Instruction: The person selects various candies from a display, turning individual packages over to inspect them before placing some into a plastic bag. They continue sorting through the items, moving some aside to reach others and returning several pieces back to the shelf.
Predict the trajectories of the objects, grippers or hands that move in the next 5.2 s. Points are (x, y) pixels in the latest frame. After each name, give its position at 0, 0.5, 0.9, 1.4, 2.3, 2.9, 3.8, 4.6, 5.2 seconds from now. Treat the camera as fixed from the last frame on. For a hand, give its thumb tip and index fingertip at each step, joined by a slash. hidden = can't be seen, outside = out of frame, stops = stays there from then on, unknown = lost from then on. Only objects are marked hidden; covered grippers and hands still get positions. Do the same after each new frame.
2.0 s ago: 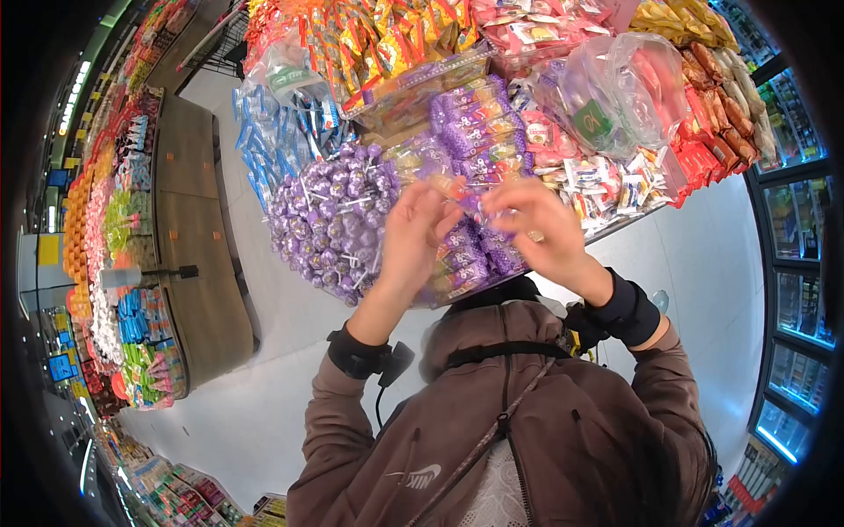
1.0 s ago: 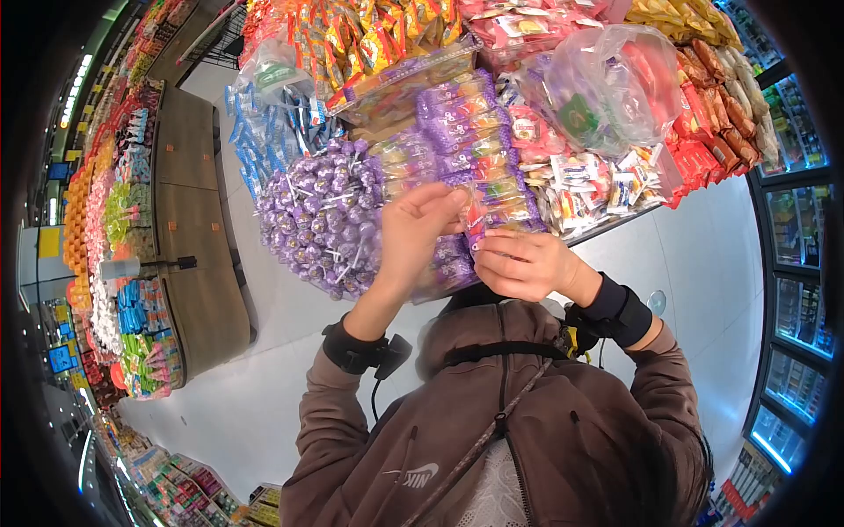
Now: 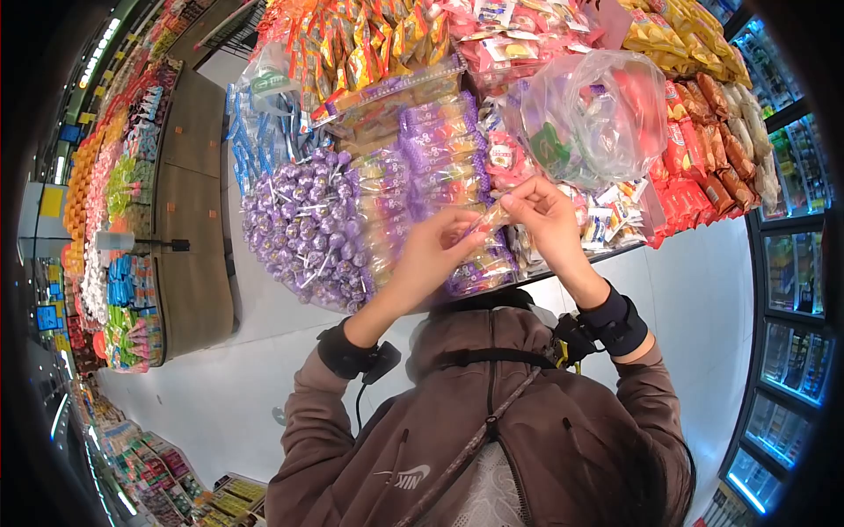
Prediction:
purple-wrapped red-orange candy: (487, 220) (489, 212) (486, 204) (437, 109) hidden hidden hidden hidden hidden
purple-wrapped green candy: hidden hidden hidden hidden hidden hidden (407, 222) (388, 223) (381, 227)
left hand: (479, 236)/(477, 221) (460, 227)/(464, 217) (467, 224)/(470, 201) (442, 119)/(440, 104) (422, 210)/(421, 194) (409, 230)/(407, 214) (383, 226)/(407, 226) (363, 217)/(358, 202) (363, 197)/(367, 192)
right hand: (506, 200)/(508, 200) (522, 184)/(519, 190) (517, 188)/(515, 192) (526, 199)/(516, 201) (608, 85)/(602, 77) (571, 92)/(574, 85) (430, 212)/(430, 193) (414, 225)/(408, 209) (394, 262)/(388, 250)

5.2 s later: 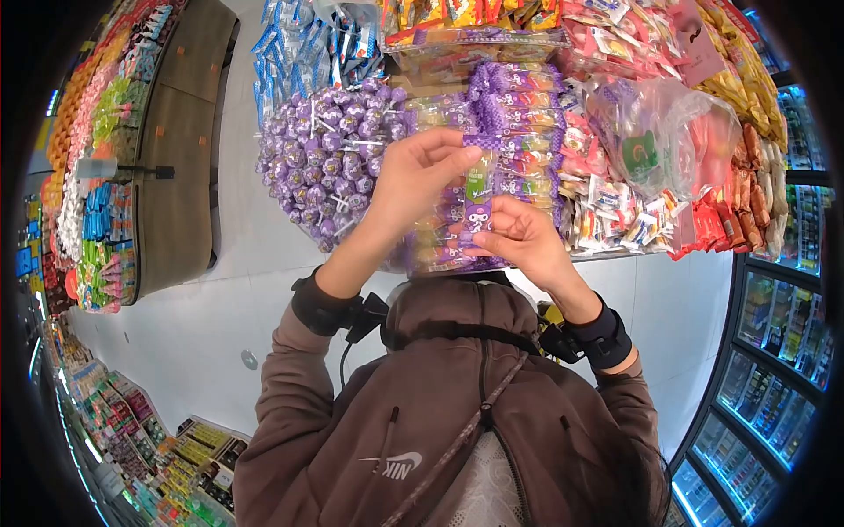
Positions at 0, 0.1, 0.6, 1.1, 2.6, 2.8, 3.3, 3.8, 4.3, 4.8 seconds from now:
purple-wrapped green candy: (479, 187) (477, 188) (478, 195) (474, 196) (487, 208) (478, 193) (477, 199) (488, 246) (460, 216) (447, 171)
left hand: (472, 150)/(472, 144) (471, 154)/(472, 149) (475, 160)/(474, 158) (468, 159)/(469, 158) (474, 173)/(482, 150) (466, 163)/(458, 151) (463, 167)/(458, 162) (466, 255)/(463, 242) (450, 227)/(451, 212) (445, 186)/(448, 177)
right hand: (481, 229)/(472, 213) (482, 221)/(470, 212) (482, 223)/(468, 220) (479, 236)/(466, 219) (497, 244)/(467, 238) (497, 221)/(474, 207) (484, 234)/(473, 218) (523, 255)/(519, 238) (529, 247)/(526, 224) (534, 247)/(529, 235)

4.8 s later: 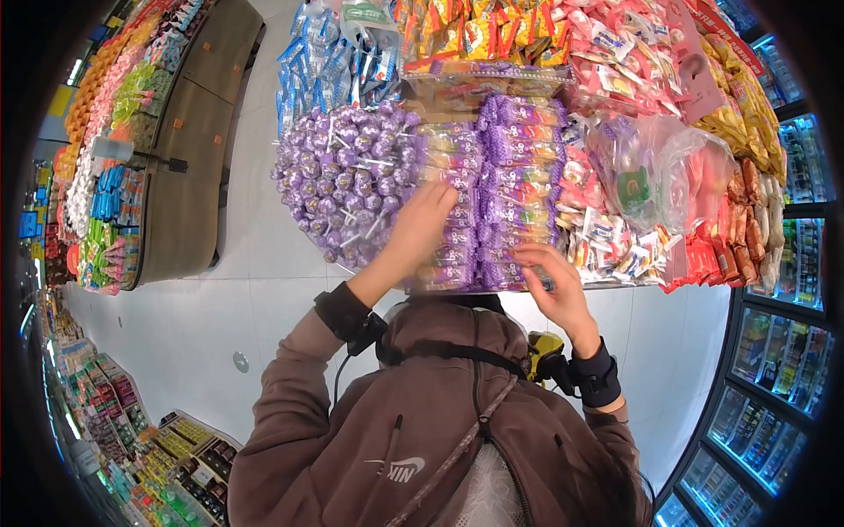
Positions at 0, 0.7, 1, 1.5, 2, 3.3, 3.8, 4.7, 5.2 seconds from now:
purple-wrapped orange candy: hidden hidden hidden hidden hidden hidden (748, 212) (534, 223) (531, 232)
left hand: (448, 209)/(452, 201) (473, 250)/(459, 203) (476, 258)/(459, 208) (465, 245)/(463, 203) (464, 243)/(462, 203) (442, 212)/(443, 185) (448, 204)/(452, 177) (504, 252)/(508, 237) (506, 262)/(505, 255)
right hand: (527, 272)/(522, 260) (523, 275)/(520, 263) (521, 274)/(516, 263) (514, 275)/(510, 263) (514, 273)/(509, 261) (657, 157)/(660, 145) (751, 229)/(763, 227) (559, 214)/(541, 195) (561, 204)/(535, 200)

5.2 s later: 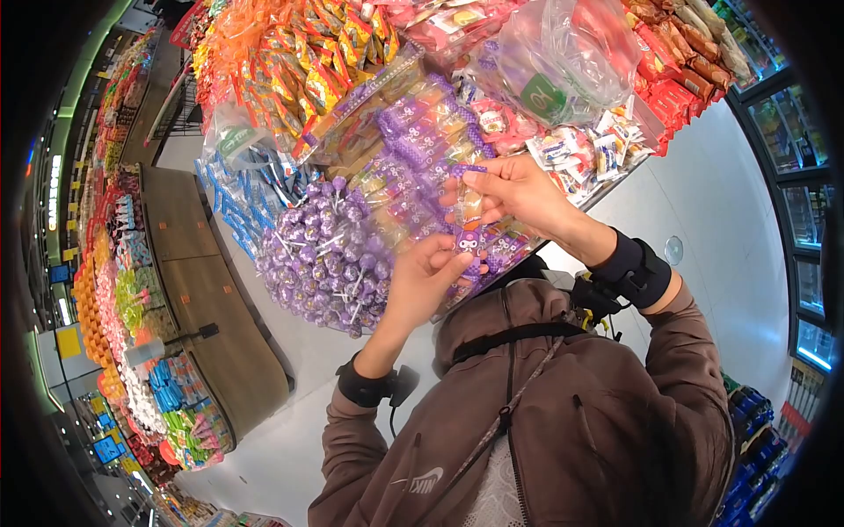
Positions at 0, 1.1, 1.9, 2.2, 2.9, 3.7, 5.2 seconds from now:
purple-wrapped orange candy: (468, 213) (462, 198) (472, 221) (465, 222) (502, 303) (410, 250) (415, 254)
left hand: (468, 254)/(467, 247) (439, 240)/(435, 236) (462, 260)/(459, 263) (445, 252)/(444, 247) (483, 300)/(479, 276) (422, 263)/(416, 244) (426, 272)/(425, 255)
right hand: (469, 172)/(450, 184) (476, 153)/(455, 152) (472, 169)/(455, 174) (482, 174)/(474, 168) (473, 254)/(466, 252) (508, 208)/(499, 214) (504, 211)/(493, 218)

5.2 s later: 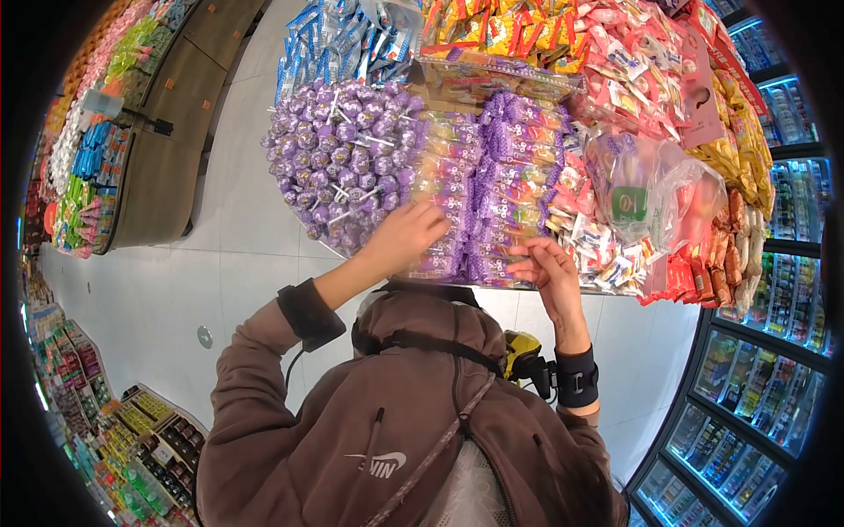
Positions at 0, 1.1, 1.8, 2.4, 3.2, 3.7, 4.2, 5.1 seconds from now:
purple-wrapped orange candy: hidden hidden hidden hidden hidden (708, 260) (575, 243) (525, 219)
left hand: (434, 236)/(447, 224) (427, 193)/(435, 171) (398, 199)/(403, 186) (410, 210)/(418, 192) (466, 219)/(480, 204) (491, 218)/(510, 202) (552, 249)/(565, 200) (528, 196)/(523, 182)
right hand: (539, 247)/(525, 244) (581, 238)/(570, 229) (678, 188)/(676, 174) (660, 213)/(660, 206) (706, 221)/(708, 204) (718, 267)/(727, 252) (574, 250)/(584, 232) (509, 257)/(517, 237)

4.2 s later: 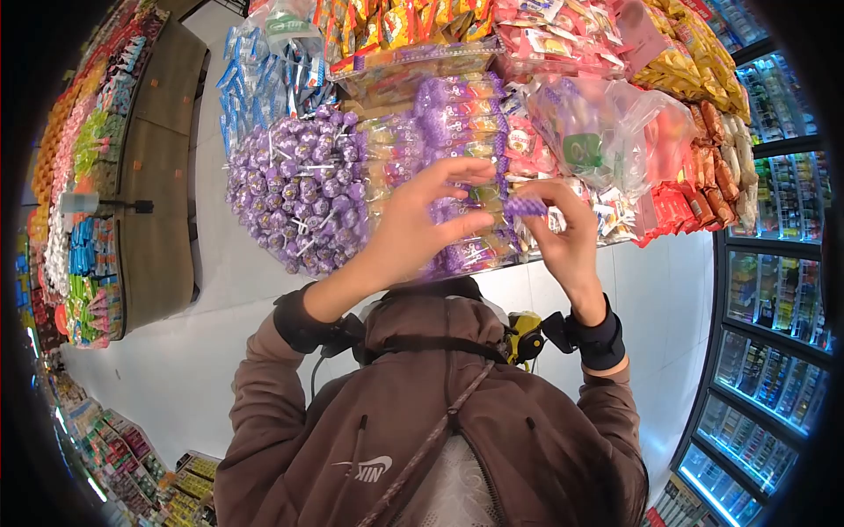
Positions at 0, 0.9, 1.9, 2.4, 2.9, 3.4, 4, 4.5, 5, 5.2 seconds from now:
purple-wrapped orange candy: (522, 207) (466, 198) (449, 206) (442, 207) (441, 212) (445, 203) (443, 208) (443, 224) (416, 269) (398, 259)
left hand: (489, 222)/(488, 167) (457, 175)/(453, 162) (437, 173)/(438, 186) (430, 175)/(430, 189) (416, 166)/(430, 167) (423, 179)/(431, 169) (426, 184)/(435, 175) (419, 211)/(421, 197) (402, 278)/(400, 261) (380, 265)/(380, 251)
right hand: (525, 214)/(527, 192) (462, 241)/(466, 218) (450, 254)/(452, 226) (446, 254)/(448, 228) (456, 245)/(438, 233) (450, 244)/(455, 237) (449, 249)/(452, 243) (463, 242)/(460, 233) (437, 273)/(438, 259) (420, 261)/(418, 250)

